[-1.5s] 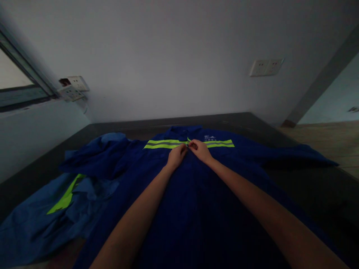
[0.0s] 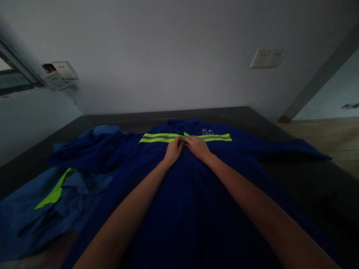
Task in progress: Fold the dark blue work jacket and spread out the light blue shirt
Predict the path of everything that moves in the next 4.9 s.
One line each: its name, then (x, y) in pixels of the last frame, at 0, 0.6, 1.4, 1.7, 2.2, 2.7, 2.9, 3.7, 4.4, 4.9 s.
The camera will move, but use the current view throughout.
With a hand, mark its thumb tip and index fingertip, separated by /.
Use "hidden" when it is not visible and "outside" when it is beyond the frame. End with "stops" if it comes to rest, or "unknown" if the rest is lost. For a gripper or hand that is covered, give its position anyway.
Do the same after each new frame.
left hand: (183, 144)/(184, 143) (182, 145)/(184, 141) (182, 144)/(183, 145) (181, 143)/(183, 144) (175, 141)/(176, 136) (168, 144)/(166, 136) (167, 143)/(165, 134) (185, 156)/(185, 147) (192, 153)/(192, 146) (191, 154)/(192, 146)
right hand: (186, 144)/(184, 144) (187, 144)/(184, 144) (188, 143)/(188, 140) (188, 143)/(188, 141) (198, 138)/(196, 134) (209, 140)/(209, 134) (211, 138)/(210, 135) (197, 143)/(193, 140) (191, 126)/(187, 127) (199, 125)/(197, 128)

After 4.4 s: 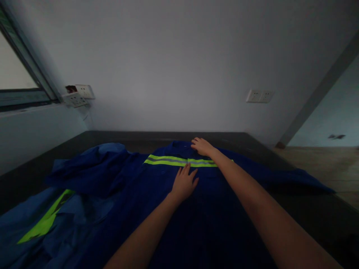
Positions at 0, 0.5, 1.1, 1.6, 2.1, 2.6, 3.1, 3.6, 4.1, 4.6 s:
dark blue work jacket: (191, 197) (190, 199) (190, 198) (193, 202) (196, 202) stops
left hand: (198, 179)/(198, 170) (197, 179)/(197, 170) (197, 179)/(198, 170) (183, 168)/(188, 162) (188, 191)/(192, 189) (192, 197)/(193, 194) (194, 196)/(196, 196) (194, 198)/(195, 197) (191, 198)/(194, 196) (191, 199)/(195, 193)
right hand: (196, 149)/(191, 150) (204, 149)/(201, 151) (208, 153)/(206, 149) (210, 174)/(204, 172) (196, 205)/(195, 198) (206, 193)/(200, 186) (201, 194)/(195, 186) (201, 199)/(195, 188) (201, 194)/(196, 188) (200, 199)/(196, 196)

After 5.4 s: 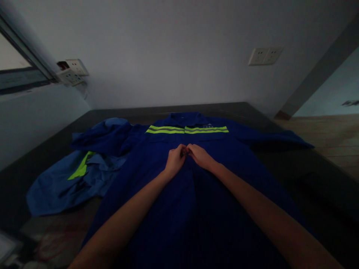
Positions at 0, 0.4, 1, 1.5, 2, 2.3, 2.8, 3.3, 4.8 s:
left hand: (184, 156)/(188, 151) (185, 153)/(186, 148) (186, 151)/(186, 155) (187, 153)/(186, 155) (187, 154)/(186, 154) (186, 154)/(186, 155) (185, 151)/(186, 154) (186, 155)/(187, 148) (191, 185)/(190, 182)
right hand: (190, 154)/(187, 154) (191, 152)/(189, 153) (191, 151)/(191, 153) (191, 150)/(191, 150) (191, 150)/(192, 149) (190, 151)/(191, 149) (192, 150)/(193, 148) (202, 166)/(199, 165) (202, 185)/(199, 182)

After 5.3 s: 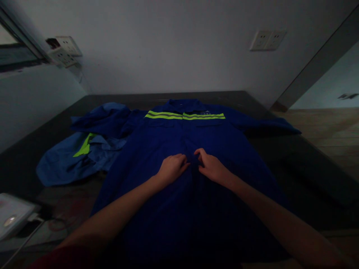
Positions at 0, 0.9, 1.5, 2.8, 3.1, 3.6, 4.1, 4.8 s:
right hand: (201, 166)/(194, 156) (196, 159)/(193, 150) (195, 161)/(191, 151) (190, 161)/(189, 161) (190, 159)/(189, 161) (190, 160)/(189, 162) (191, 158)/(192, 156) (190, 158)/(192, 155)

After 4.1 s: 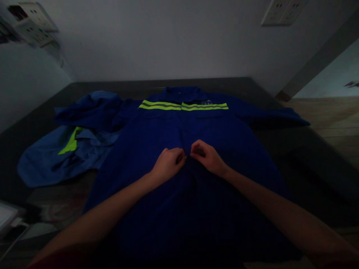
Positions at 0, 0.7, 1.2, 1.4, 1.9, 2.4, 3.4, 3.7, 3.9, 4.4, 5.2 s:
dark blue work jacket: (185, 138) (184, 138) (184, 138) (184, 138) (184, 138) (186, 145) (186, 148) stops
left hand: (185, 157)/(182, 162) (186, 159)/(184, 160) (185, 157)/(184, 160) (186, 158)/(185, 162) (186, 160)/(183, 165) (187, 172)/(183, 175) (184, 198)/(183, 194) (184, 200)/(184, 195) (185, 200)/(185, 197) (188, 203)/(189, 203) (189, 204)/(191, 202)
right hand: (191, 155)/(192, 153) (190, 154)/(193, 152) (191, 155)/(192, 153) (191, 155)/(191, 154) (190, 155)/(190, 155) (205, 186)/(201, 186) (190, 207)/(203, 198) (197, 210)/(202, 205) (207, 204)/(204, 203) (209, 209)/(203, 200) (204, 206)/(195, 201)

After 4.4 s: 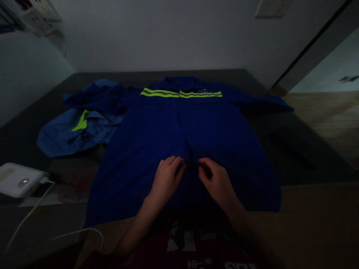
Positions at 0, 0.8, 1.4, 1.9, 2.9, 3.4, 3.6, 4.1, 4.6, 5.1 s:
left hand: (184, 166)/(184, 167) (185, 166)/(186, 167) (184, 165)/(186, 167) (183, 167)/(185, 168) (183, 165)/(183, 165) (184, 168)/(183, 171) (184, 167)/(183, 170) (183, 164)/(184, 164) (177, 181)/(181, 177) (178, 174)/(182, 171)
right hand: (200, 167)/(196, 163) (196, 166)/(189, 164) (195, 163)/(190, 162) (191, 165)/(188, 168) (189, 163)/(190, 167) (190, 162)/(191, 166) (190, 162)/(191, 166) (200, 165)/(195, 164) (192, 202)/(189, 198) (188, 191)/(184, 180)

